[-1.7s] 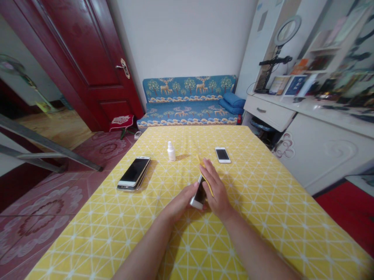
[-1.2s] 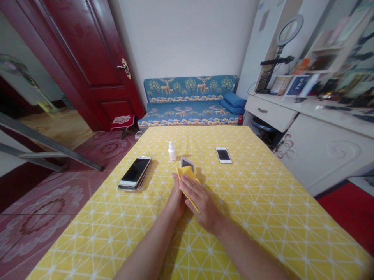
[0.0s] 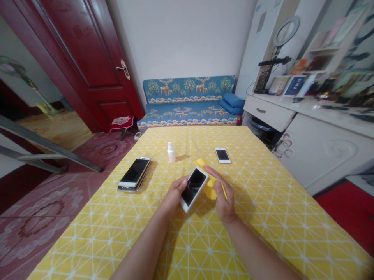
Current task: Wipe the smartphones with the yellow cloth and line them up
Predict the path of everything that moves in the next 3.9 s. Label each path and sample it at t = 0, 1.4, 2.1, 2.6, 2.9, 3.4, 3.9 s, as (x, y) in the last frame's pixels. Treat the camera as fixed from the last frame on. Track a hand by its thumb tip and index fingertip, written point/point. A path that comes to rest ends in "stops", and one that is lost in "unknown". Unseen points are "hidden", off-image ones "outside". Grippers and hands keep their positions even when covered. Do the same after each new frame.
yellow cloth: (210, 184) (196, 175) (182, 184) (185, 180) (194, 170) (196, 210) (198, 200)
white square-edged smartphone: (193, 188) (196, 190) (183, 183) (183, 184) (184, 184) (180, 179) (189, 179)
left hand: (191, 180)/(195, 178) (196, 181)/(203, 180) (185, 181)/(190, 177) unknown
right hand: (217, 181)/(207, 169) (199, 185)/(196, 169) (193, 196)/(183, 183) (194, 194)/(187, 179) (203, 180)/(198, 171) (192, 188)/(190, 186) (206, 182)/(203, 175)

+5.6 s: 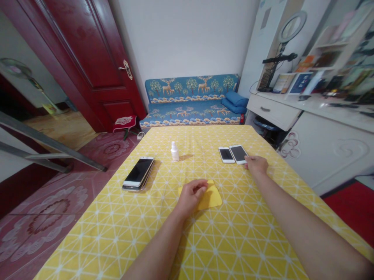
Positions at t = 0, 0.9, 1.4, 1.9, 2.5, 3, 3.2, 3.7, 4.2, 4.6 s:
yellow cloth: (208, 197) (188, 199) (190, 199) (190, 200) (217, 177) (217, 179) (213, 166) (203, 169) (186, 186) (198, 179)
large white smartphone: (139, 171) (139, 171) (142, 168) (145, 162) (188, 174) (202, 186) (204, 191) (205, 201) (190, 175) (196, 177)
left hand: (207, 187)/(208, 183) (184, 176)/(189, 171) (147, 174)/(133, 164) (155, 169)/(138, 162) (192, 179)/(193, 173) (194, 179)/(211, 188) (198, 182)/(213, 192) (200, 184)/(216, 191) (183, 174)/(202, 183) (185, 174)/(202, 176)
right hand: (246, 155)/(247, 158) (198, 199)/(197, 188) (199, 196)/(197, 184) (198, 196)/(196, 186) (221, 177)/(223, 173) (218, 178)/(215, 168) (213, 180)/(209, 168) (209, 186)/(202, 173) (191, 205)/(181, 190) (196, 195)/(188, 180)

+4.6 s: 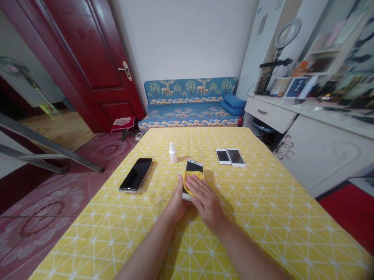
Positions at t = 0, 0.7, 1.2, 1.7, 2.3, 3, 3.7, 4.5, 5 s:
yellow cloth: (193, 180) (216, 176) (214, 172) (187, 181) (185, 187) (183, 185) (204, 168) (185, 183) (197, 206)
large white smartphone: (193, 178) (206, 200) (203, 194) (187, 179) (195, 181) (192, 179) (200, 197) (177, 175) (181, 179)
left hand: (183, 175)/(199, 177) (201, 190)/(207, 193) (202, 189)/(206, 186) (185, 181)/(188, 178) (195, 186)/(199, 183) (190, 183)/(195, 179) (197, 183)/(205, 184) (169, 174)/(177, 165) (180, 174)/(182, 166)
right hand: (193, 196)/(185, 181) (223, 175)/(217, 179) (218, 180)/(214, 169) (193, 200)/(184, 185) (195, 200)/(189, 184) (187, 205)/(178, 189) (207, 181)/(204, 166) (194, 196)/(184, 187) (185, 201)/(192, 181)

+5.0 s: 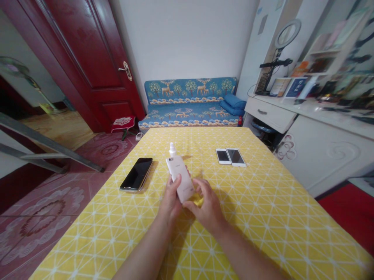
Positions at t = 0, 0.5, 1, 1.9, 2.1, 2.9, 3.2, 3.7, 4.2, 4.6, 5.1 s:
yellow cloth: (198, 201) (198, 201) (198, 201) (198, 201) (198, 201) (185, 202) (184, 195) (185, 195) (186, 194) (210, 186) (219, 177)
large white smartphone: (181, 178) (186, 177) (192, 174) (244, 160) (251, 158) stops
black smartphone: (137, 173) (137, 173) (137, 173) (137, 173) (137, 173) (137, 173) (139, 171) (140, 172) (137, 162) (183, 171) (191, 179)
left hand: (180, 174)/(182, 166) (189, 175)/(184, 166) (183, 173)/(182, 163) (211, 199)/(211, 190) (210, 197)/(211, 189) (178, 174)/(180, 169) (147, 174)/(134, 167) (148, 177)/(129, 168) (150, 169)/(124, 161) (184, 177)/(183, 174) (192, 180)/(199, 179)
right hand: (185, 200)/(192, 181) (193, 194)/(189, 183) (201, 189)/(195, 179) unknown

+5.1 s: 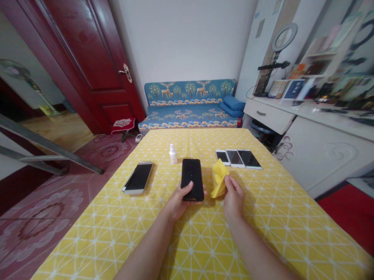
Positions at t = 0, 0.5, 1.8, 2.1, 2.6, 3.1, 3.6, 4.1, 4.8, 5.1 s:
yellow cloth: (219, 178) (217, 177) (184, 190) (192, 182) (210, 172) (207, 174) (204, 187) (202, 188) (196, 193) (205, 186)
black smartphone: (192, 180) (202, 190) (186, 175) (190, 175) (206, 197) (199, 183) (186, 172) (187, 173) (180, 180) (180, 183)
left hand: (192, 181)/(199, 180) (194, 182)/(213, 195) (178, 174)/(196, 181) (181, 176)/(196, 178) (202, 191)/(209, 186) (198, 186)/(198, 174) (189, 179)/(181, 165) (188, 179)/(183, 169) (179, 178)/(187, 176) (176, 175)/(190, 174)
right hand: (226, 177)/(225, 174) (221, 176)/(218, 171) (193, 204)/(181, 197) (198, 195)/(187, 186) (216, 179)/(210, 169) (210, 182)/(209, 173) (206, 184)/(201, 186) (192, 194)/(192, 201) (190, 199)/(186, 188) (203, 186)/(206, 178)

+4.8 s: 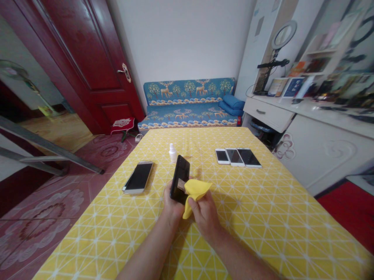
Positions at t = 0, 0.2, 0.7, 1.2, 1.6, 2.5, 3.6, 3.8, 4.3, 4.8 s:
yellow cloth: (196, 192) (205, 185) (182, 198) (198, 179) (214, 169) (196, 209) (196, 209) (196, 209) (196, 209) (187, 207)
black smartphone: (180, 180) (181, 182) (184, 181) (190, 186) (195, 191) (189, 175) (230, 184) (228, 184) (226, 178) (225, 173)
right hand: (190, 198)/(186, 187) (204, 185)/(206, 177) (181, 214)/(172, 198) (187, 198)/(187, 176) (212, 178)/(208, 170) (194, 193)/(194, 182) (237, 197)/(242, 186) (229, 200)/(229, 184) (225, 191)/(223, 179) (192, 210)/(193, 194)

